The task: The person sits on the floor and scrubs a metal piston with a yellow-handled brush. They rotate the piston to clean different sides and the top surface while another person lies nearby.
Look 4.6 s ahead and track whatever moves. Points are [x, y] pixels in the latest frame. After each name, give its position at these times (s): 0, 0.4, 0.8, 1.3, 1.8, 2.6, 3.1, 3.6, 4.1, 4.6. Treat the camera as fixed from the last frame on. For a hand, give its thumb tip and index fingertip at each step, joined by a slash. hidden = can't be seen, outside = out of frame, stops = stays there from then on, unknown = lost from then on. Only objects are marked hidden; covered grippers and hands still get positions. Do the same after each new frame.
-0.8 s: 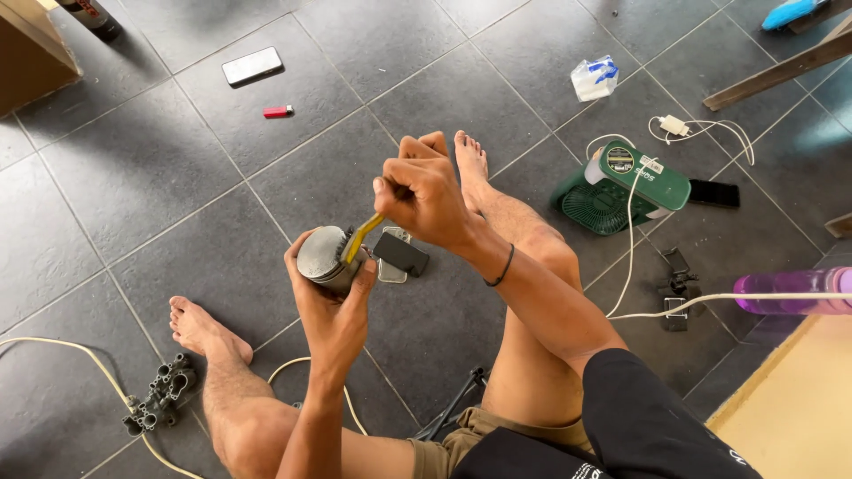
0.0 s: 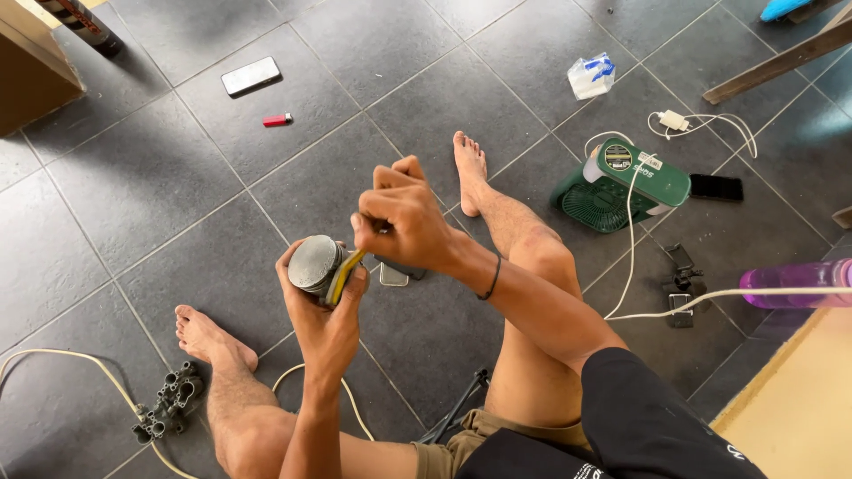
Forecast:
metal piston: [318, 269] [319, 269] [316, 271] [316, 271] [296, 274] [264, 297] [295, 286] stops
yellow-handled brush: [350, 266] [352, 240] [347, 258] [344, 234] [346, 195] [332, 235] [326, 273] [322, 284] [344, 251] [346, 267]
left hand: [368, 269]/[313, 241] [364, 271]/[310, 243] [360, 271]/[307, 243] [366, 274]/[312, 245] [330, 276]/[283, 245] [295, 289]/[264, 265] [329, 292]/[278, 258] [326, 289]/[271, 260] [328, 282]/[272, 259] [332, 290]/[269, 264]
right hand: [352, 209]/[381, 224] [353, 199]/[382, 214] [349, 206]/[377, 220] [342, 199]/[372, 211] [356, 158]/[381, 182] [328, 237]/[339, 238] [306, 283]/[334, 274] [306, 291]/[341, 277] [331, 264]/[370, 252] [330, 282]/[363, 264]

